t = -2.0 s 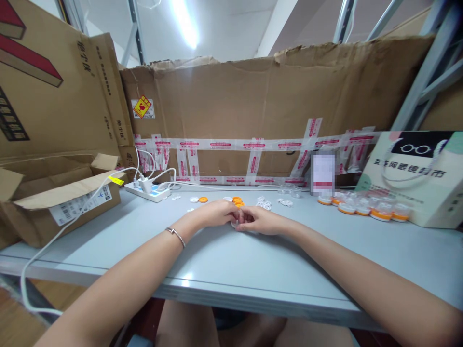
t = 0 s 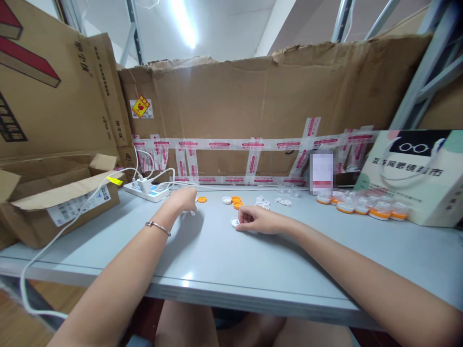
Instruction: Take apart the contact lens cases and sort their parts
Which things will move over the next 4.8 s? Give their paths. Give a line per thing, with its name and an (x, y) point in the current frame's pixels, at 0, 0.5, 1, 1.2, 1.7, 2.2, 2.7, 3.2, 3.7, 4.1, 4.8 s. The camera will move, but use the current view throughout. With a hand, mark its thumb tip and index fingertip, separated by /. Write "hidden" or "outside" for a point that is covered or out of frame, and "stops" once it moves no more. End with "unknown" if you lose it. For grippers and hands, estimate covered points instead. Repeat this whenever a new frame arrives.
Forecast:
left hand: (191, 211)/(192, 207) (211, 205)/(213, 207) (236, 221)/(238, 223) (235, 220)/(236, 222) (233, 219)/(232, 217) (234, 218)/(233, 217) (233, 217)/(231, 218) (233, 217)/(231, 218) (232, 216)/(231, 219) (211, 205)/(212, 207) (165, 209)/(165, 208)

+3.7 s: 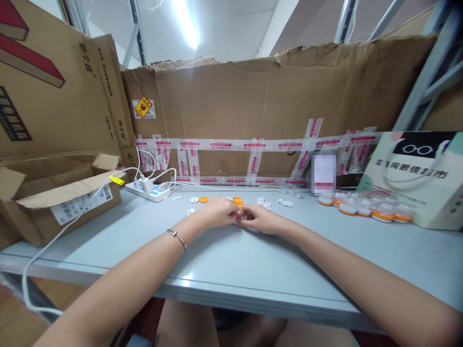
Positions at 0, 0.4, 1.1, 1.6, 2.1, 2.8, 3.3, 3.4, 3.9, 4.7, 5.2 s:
white round case base: hidden (235, 220) (235, 221) (236, 220) (237, 220) (196, 197) stops
lens case cup with orange base: (326, 200) (326, 200) (326, 200) (326, 200) (326, 200) (326, 200) (326, 200) (324, 200) (315, 204) (306, 207) (274, 223)
clear plastic case lid: (326, 193) (326, 193) (326, 193) (326, 193) (326, 193) (326, 193) hidden hidden hidden (306, 201) (274, 213)
left hand: (234, 217)/(232, 219) (212, 205)/(214, 207) (167, 209)/(167, 208) (211, 205)/(209, 205) (239, 225)/(236, 219) (197, 199)/(196, 195) (213, 201)/(212, 195) (225, 208)/(226, 202) (232, 225)/(235, 224) (196, 200)/(199, 202) (174, 199)/(178, 197)
right hand: (238, 224)/(240, 223) (237, 225)/(239, 223) (237, 225)/(239, 223) (241, 224)/(240, 216) (243, 225)/(242, 216) (243, 226)/(242, 217) (266, 188)/(268, 188) (285, 178)/(286, 177) (315, 194)/(320, 192) (299, 203)/(303, 202) (268, 223)/(272, 218)

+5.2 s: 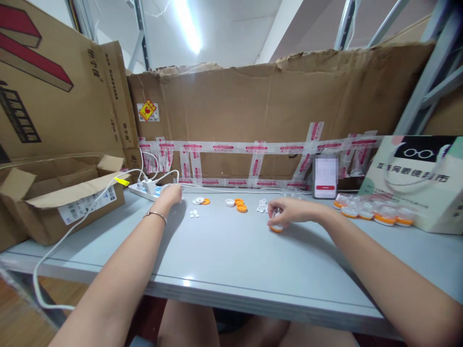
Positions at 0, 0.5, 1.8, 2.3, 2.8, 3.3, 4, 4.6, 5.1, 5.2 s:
lens case cup with orange base: (276, 225) (253, 228) (247, 227) stops
clear plastic case lid: (276, 215) (253, 218) (247, 218) (246, 217) (247, 212) (252, 199) (297, 191) (295, 193) hidden hidden
left hand: (178, 201)/(181, 199) (217, 207)/(216, 202) (251, 235)/(248, 228) (251, 236)/(251, 226) (251, 236)/(248, 225) (253, 236)/(243, 227) stops
right hand: (271, 225)/(274, 220) (245, 227)/(251, 220) (241, 221)/(248, 218) (243, 224)/(245, 218) (243, 221)/(243, 216) (245, 204)/(249, 198) (291, 193)/(294, 189) (292, 198)/(294, 190) (274, 192)/(280, 191) (259, 201)/(264, 202)

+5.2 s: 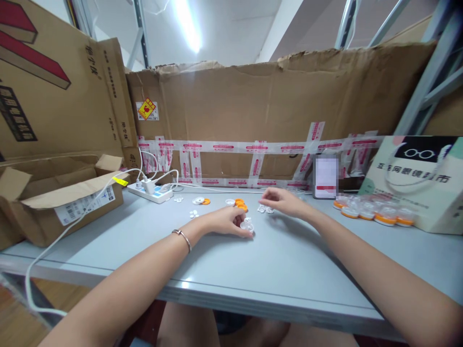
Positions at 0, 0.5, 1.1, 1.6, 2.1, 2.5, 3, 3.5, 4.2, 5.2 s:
white lens basket holder: (248, 223) (248, 222) (249, 220) (250, 220) (250, 220) (251, 222) (252, 223) (252, 223) (253, 223) (248, 197)
left hand: (254, 238)/(244, 227) (255, 242)/(246, 228) (254, 229)/(246, 221) (253, 226)/(247, 225) (253, 226)/(251, 227) (252, 227)/(250, 227) (251, 226)/(252, 227) (249, 226)/(253, 228) (251, 221)/(251, 224) (250, 203)/(252, 196)
right hand: (260, 202)/(266, 202) (249, 230)/(250, 228) (249, 229)/(249, 224) (250, 235)/(243, 225) (251, 236)/(249, 228) (252, 237)/(251, 227) (251, 238)/(250, 227) (254, 239)/(251, 231) (254, 239)/(252, 232) (255, 233)/(246, 219)

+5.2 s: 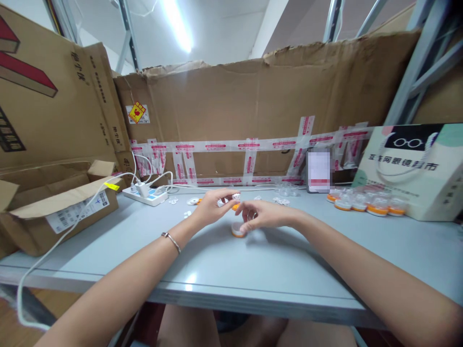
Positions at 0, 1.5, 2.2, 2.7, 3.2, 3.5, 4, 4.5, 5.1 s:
white lens basket cover: hidden hidden (240, 202) (257, 196) (259, 200) (258, 200) hidden hidden hidden
left hand: (238, 201)/(240, 195) (240, 206)/(236, 206) (239, 206)/(238, 205) (236, 201)/(233, 196) (236, 201)/(234, 197) (237, 202)/(235, 197) (236, 206)/(245, 199) (238, 205)/(236, 203) (236, 203)/(235, 204)
right hand: (243, 231)/(237, 217) (240, 203)/(241, 214) (238, 205)/(239, 207) (257, 194)/(256, 197) (262, 199)/(260, 200) (262, 199)/(260, 198) (242, 197)/(236, 201) (237, 201)/(235, 203) (237, 197)/(236, 202)

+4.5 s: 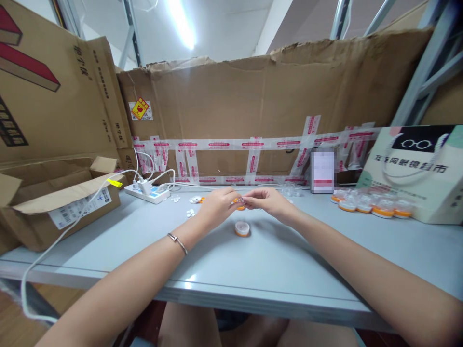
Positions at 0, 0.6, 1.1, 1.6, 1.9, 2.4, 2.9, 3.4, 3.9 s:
white lens basket holder: (241, 200) (242, 200) (243, 199) (243, 201) (243, 199) (242, 198) (244, 198) (248, 196) (283, 198)
white lens basket cover: hidden hidden hidden (245, 201) (248, 200) (261, 199) hidden hidden hidden
left hand: (243, 204)/(240, 202) (241, 201)/(240, 203) (240, 201)/(240, 202) (241, 202)/(242, 202) (243, 202)/(245, 201) (243, 201)/(244, 199) (244, 203)/(244, 199) (247, 209)/(246, 200) (249, 236)/(252, 231)
right hand: (243, 200)/(240, 202) (243, 196)/(241, 201) (242, 198)/(240, 200) (243, 201)/(243, 201) (246, 203)/(249, 202) (265, 199)/(263, 200) (247, 192)/(247, 198) (247, 196)/(250, 197) (284, 199)/(287, 201)

